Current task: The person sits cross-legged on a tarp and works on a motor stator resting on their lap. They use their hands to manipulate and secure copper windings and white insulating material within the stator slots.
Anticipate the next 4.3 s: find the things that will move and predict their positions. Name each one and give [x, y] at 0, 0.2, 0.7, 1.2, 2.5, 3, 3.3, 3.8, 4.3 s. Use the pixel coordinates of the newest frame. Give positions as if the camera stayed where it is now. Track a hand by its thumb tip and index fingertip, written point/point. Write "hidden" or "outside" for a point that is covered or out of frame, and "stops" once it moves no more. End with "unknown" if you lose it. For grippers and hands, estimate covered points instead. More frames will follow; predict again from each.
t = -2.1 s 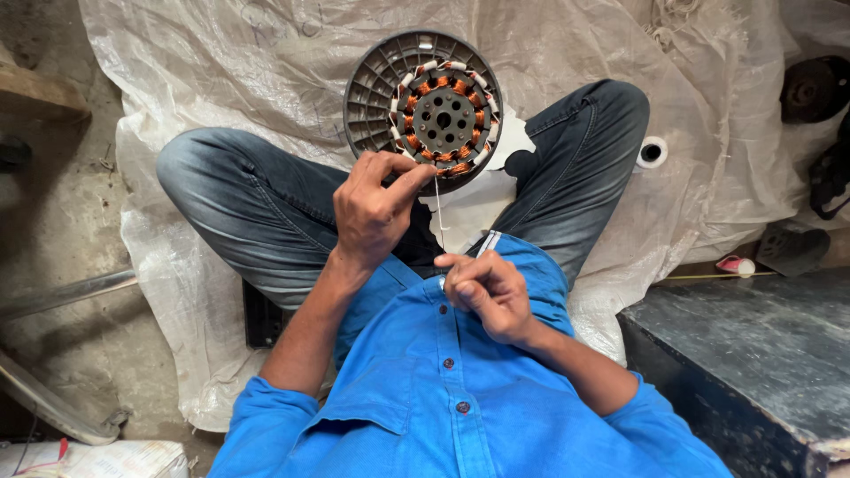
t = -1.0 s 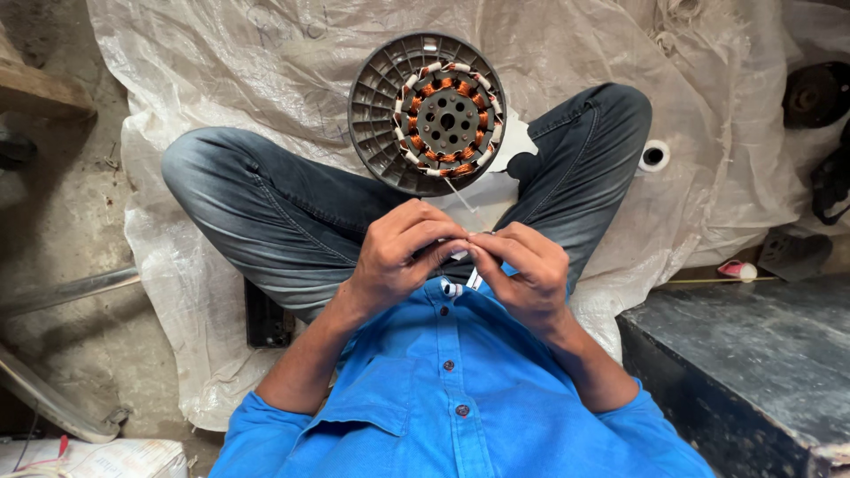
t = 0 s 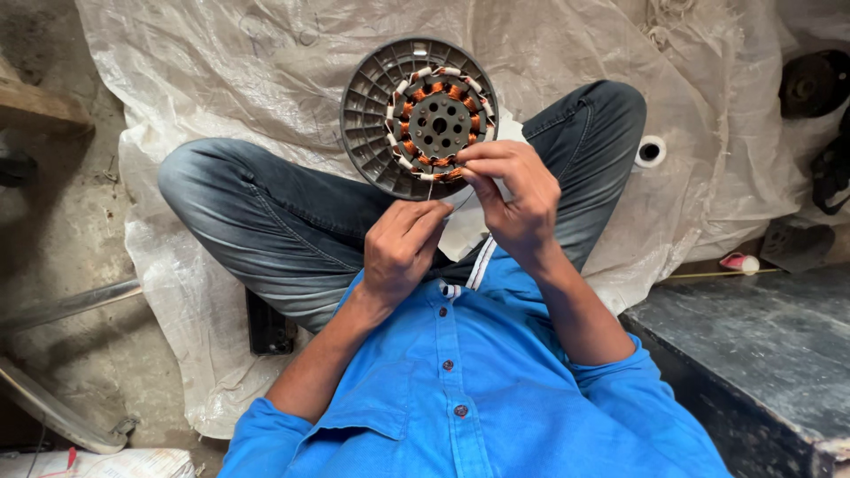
white binding thread: [432, 190] [425, 191] [424, 191] [436, 212] [432, 206] [412, 205] [421, 202] stops
thin copper wire needle: [460, 167] [450, 166] [440, 167] hidden hidden hidden hidden hidden hidden
left hand: [442, 221]/[446, 204] [430, 218]/[433, 202] [427, 211]/[425, 196] [429, 194]/[435, 180] [432, 196]/[420, 183] [427, 187]/[412, 180] [433, 191]/[418, 184] stops
right hand: [460, 167]/[473, 163] [453, 167]/[462, 165] [443, 165]/[448, 161] [437, 172]/[442, 161] [433, 174]/[437, 164] [432, 166]/[438, 159] [432, 165]/[438, 158] [437, 169]/[439, 158] [444, 159]/[450, 151]

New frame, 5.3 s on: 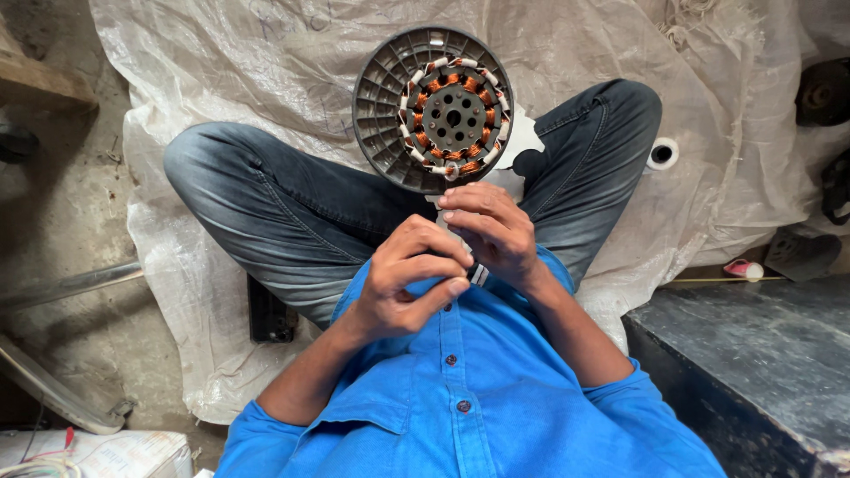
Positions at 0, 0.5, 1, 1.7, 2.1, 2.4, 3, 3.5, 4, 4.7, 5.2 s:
white binding thread: [449, 177] [445, 188] [461, 195] [463, 190] [468, 182] [470, 188] [466, 189] [462, 163] [454, 164] stops
thin copper wire needle: hidden hidden hidden hidden [447, 219] [459, 231] [465, 225] [458, 192] [458, 153] [448, 169] [440, 205]
left hand: [463, 285]/[460, 275] [445, 309]/[438, 301] [450, 180]/[445, 165] [448, 180]/[444, 162] [436, 219]/[440, 225] [446, 242]/[450, 241] [448, 226]/[443, 232] [434, 210]/[423, 209] [442, 213]/[429, 212] [443, 186]/[437, 180] [440, 227]/[431, 223]
right hand: [445, 227]/[450, 215] [450, 225]/[453, 221] [509, 229]/[499, 218] [506, 215]/[507, 198] [460, 214]/[454, 204] [468, 222]/[473, 212] [476, 232]/[488, 221] [483, 168]/[497, 165] [464, 149]/[473, 148] [449, 158]/[458, 147] [459, 179]/[461, 149]

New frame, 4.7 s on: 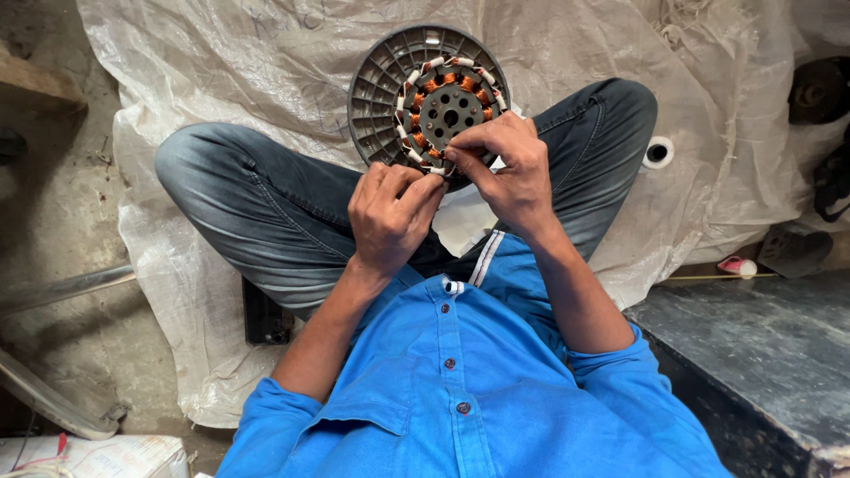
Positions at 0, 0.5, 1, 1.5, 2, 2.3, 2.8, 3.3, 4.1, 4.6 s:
thin copper wire needle: [446, 167] [439, 204] [449, 225] [446, 233] [437, 231] [424, 221] [446, 193] hidden hidden hidden
left hand: [442, 184]/[436, 178] [439, 226]/[430, 222] [450, 286]/[440, 279] [445, 284]/[433, 279] [447, 292]/[436, 282] [429, 266]/[416, 258] [428, 210]/[427, 201] [438, 185]/[436, 168] [431, 187]/[439, 167] [416, 183]/[430, 165]
right hand: [447, 155]/[456, 145] [458, 177]/[460, 147] [471, 160]/[476, 146] [450, 180]/[460, 166] [451, 173]/[453, 163] [461, 176]/[462, 163] [458, 193]/[462, 182] [454, 178]/[456, 163] [454, 178]/[454, 162] [455, 178]/[449, 166]

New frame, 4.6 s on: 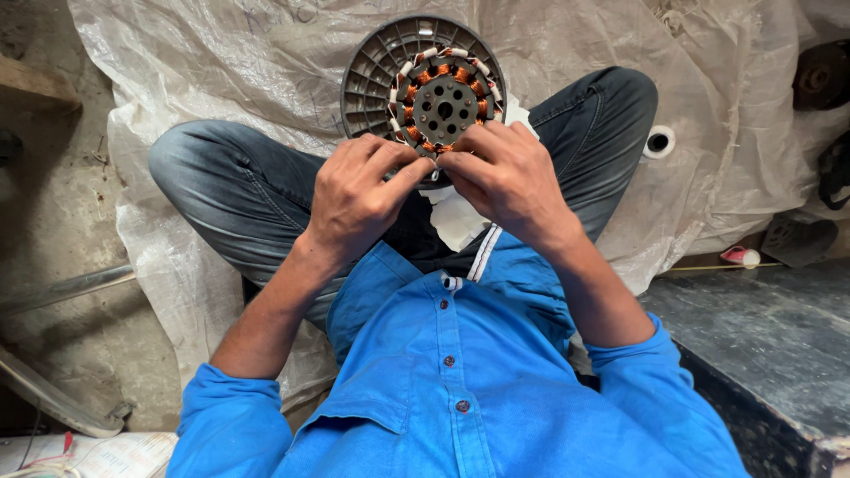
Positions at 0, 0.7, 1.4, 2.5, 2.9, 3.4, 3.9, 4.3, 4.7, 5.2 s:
white binding thread: [436, 173] [434, 169] [438, 168] [449, 163] [452, 161] [449, 161] [450, 161] [448, 160] [447, 162] [457, 163]
thin copper wire needle: hidden hidden hidden hidden [464, 156] [465, 154] hidden hidden hidden [484, 161]
left hand: [411, 178]/[424, 160] [413, 177]/[428, 160] [430, 175]/[429, 156] [437, 171]/[436, 159] [440, 180]/[442, 168] [438, 174]/[436, 160] [443, 171]/[438, 158] [443, 169]/[440, 156] [443, 178]/[432, 168] [442, 170]/[437, 152]
right hand: [451, 173]/[444, 160] [445, 169]/[444, 159] [447, 173]/[440, 138] [479, 172]/[493, 129] [473, 161]/[475, 151] [478, 163]/[481, 151] [463, 168]/[462, 155] [457, 166]/[458, 152] [460, 165]/[461, 153] [499, 166]/[501, 157]

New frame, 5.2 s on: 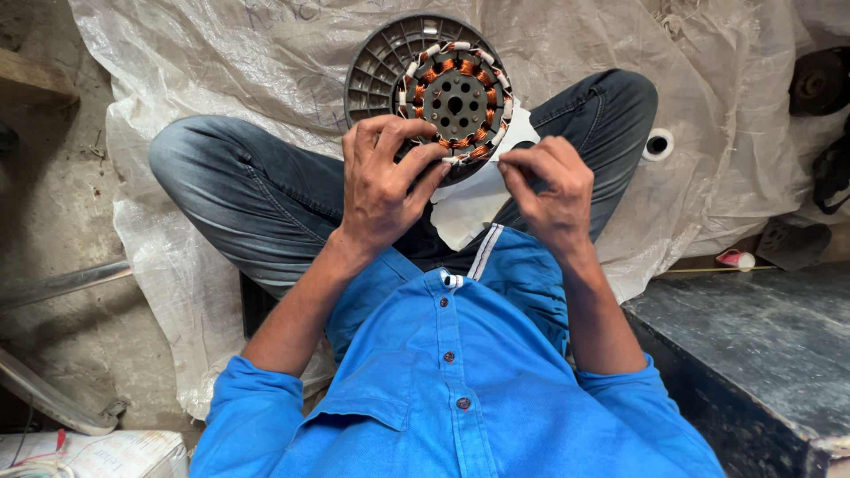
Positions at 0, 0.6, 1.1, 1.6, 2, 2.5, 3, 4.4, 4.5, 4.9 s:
white binding thread: [461, 162] [460, 162] [460, 162] hidden hidden hidden hidden [439, 167] [435, 168] [439, 179]
thin copper wire needle: [487, 161] [487, 189] [498, 194] [497, 162] [470, 137] [488, 113] [505, 147] [465, 199] [456, 206] [434, 220]
left hand: [446, 168]/[442, 150] [466, 173]/[473, 162] [446, 158]/[445, 152] [456, 168]/[453, 160] [457, 171]/[456, 155] [462, 166]/[456, 148] [462, 167]/[461, 152] [438, 176]/[431, 169] [435, 179]/[429, 172] [442, 183]/[442, 170]
right hand: [502, 166]/[505, 157] [497, 198]/[500, 188] [520, 194]/[518, 188] [520, 155]/[523, 159] [476, 121]/[487, 119] [500, 100]/[508, 101] [519, 135]/[528, 139] [478, 208]/[486, 199] [474, 218]/[479, 211] [438, 258]/[439, 243]

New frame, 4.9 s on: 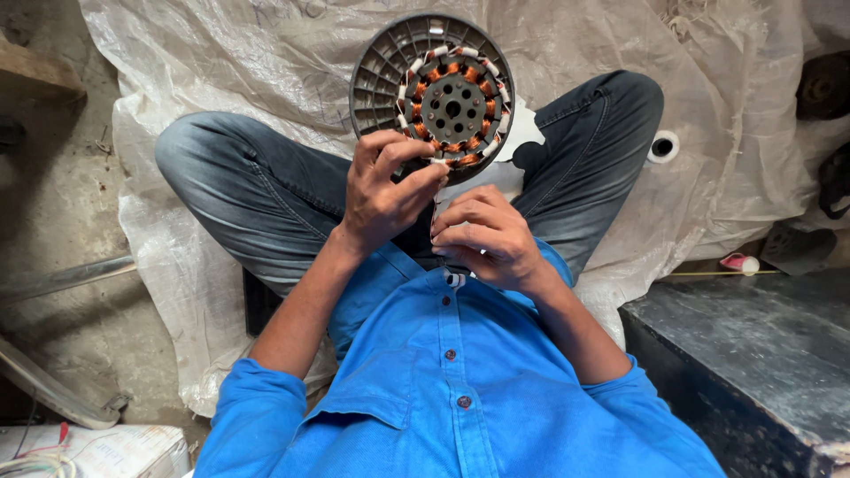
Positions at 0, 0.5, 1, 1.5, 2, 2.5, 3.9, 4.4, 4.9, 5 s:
motor stator with copper windings: [453, 108] [448, 105] [450, 101] [453, 104] [452, 106] [432, 103] stops
white binding thread: [440, 175] [441, 170] [443, 164] [444, 158] [441, 167] [425, 167] [439, 163] stops
thin copper wire needle: [434, 216] [451, 150] [450, 146] [441, 168] [431, 191] hidden [436, 200] [435, 201] [434, 227] [426, 217]
left hand: [442, 179]/[442, 165] [443, 157]/[443, 149] [437, 144]/[439, 136] [447, 186]/[437, 175] [424, 190]/[412, 188] [418, 185]/[415, 170] [429, 217]/[428, 210] [428, 218]/[430, 213] [422, 218]/[425, 218] [415, 213]/[423, 215]
right hand: [438, 254]/[439, 239] [456, 173]/[464, 148] [453, 166]/[458, 150] [444, 168]/[451, 152] [444, 170]/[453, 150] [429, 186]/[430, 170] [432, 229]/[435, 220] [433, 227]/[434, 220] [437, 225]/[440, 220] [433, 235]/[434, 214]

